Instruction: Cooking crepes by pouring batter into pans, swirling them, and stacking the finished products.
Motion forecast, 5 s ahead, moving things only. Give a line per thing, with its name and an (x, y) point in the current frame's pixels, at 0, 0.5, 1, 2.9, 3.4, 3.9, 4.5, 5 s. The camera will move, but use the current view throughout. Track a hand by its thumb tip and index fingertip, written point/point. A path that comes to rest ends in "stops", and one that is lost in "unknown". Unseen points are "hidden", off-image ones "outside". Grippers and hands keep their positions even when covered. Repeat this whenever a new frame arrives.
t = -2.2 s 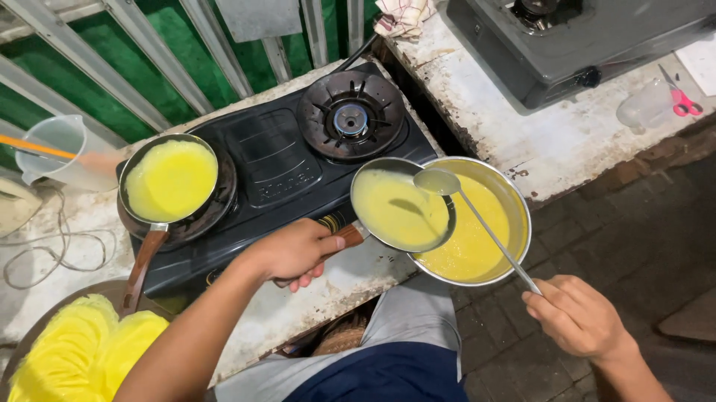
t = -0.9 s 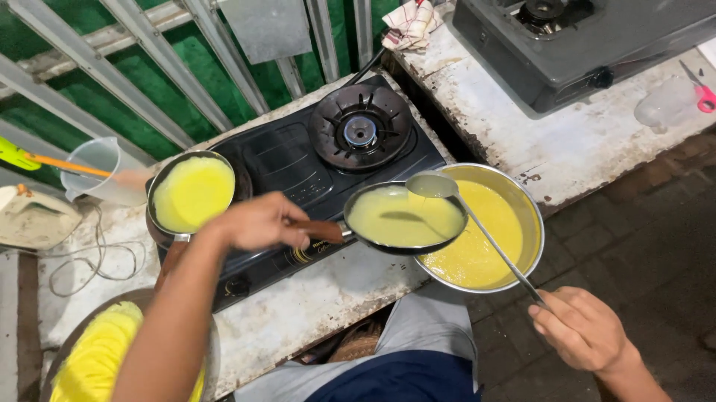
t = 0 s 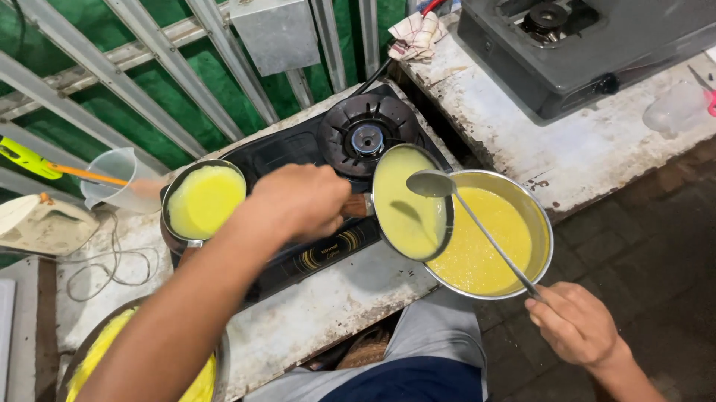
small frying pan with wooden handle: (411, 202) (435, 197) (368, 134) (367, 128) stops
metal ladle: (479, 224) (509, 206) (509, 246) hidden hidden hidden hidden hidden
left hand: (330, 212)/(318, 212) (363, 256)/(366, 234) (350, 194)/(344, 202) unknown
right hand: (534, 314)/(533, 302) (588, 273)/(558, 283) (544, 303)/(538, 292) (334, 286)/(332, 291) (345, 300)/(345, 305) stops

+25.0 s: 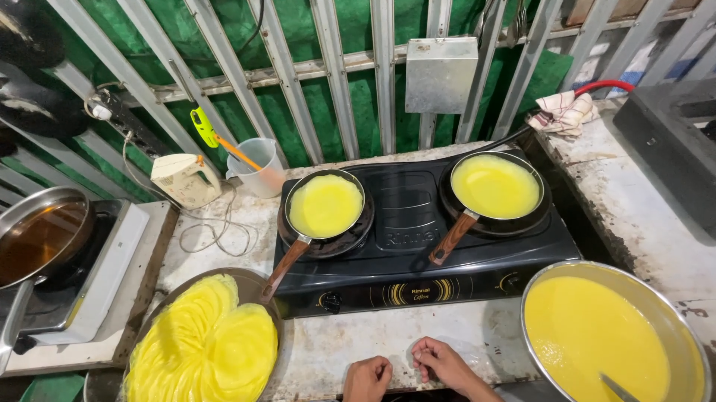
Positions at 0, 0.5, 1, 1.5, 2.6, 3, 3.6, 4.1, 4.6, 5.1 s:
left hand: (388, 367)/(388, 373) (388, 367)/(388, 372) (388, 368)/(388, 372) (387, 368)/(387, 375) (389, 367)/(389, 372) (389, 368)/(389, 373) (389, 369)/(388, 374) (388, 367)/(388, 374) (354, 360)/(350, 365) (353, 364)/(350, 368)
right hand: (415, 353)/(412, 358) (415, 352)/(413, 358) (414, 353)/(412, 358) (413, 353)/(411, 357) (420, 360)/(418, 365) (421, 360)/(418, 364) (419, 357)/(417, 363) (418, 356)/(415, 360) (318, 306)/(307, 304) (326, 282)/(324, 296)

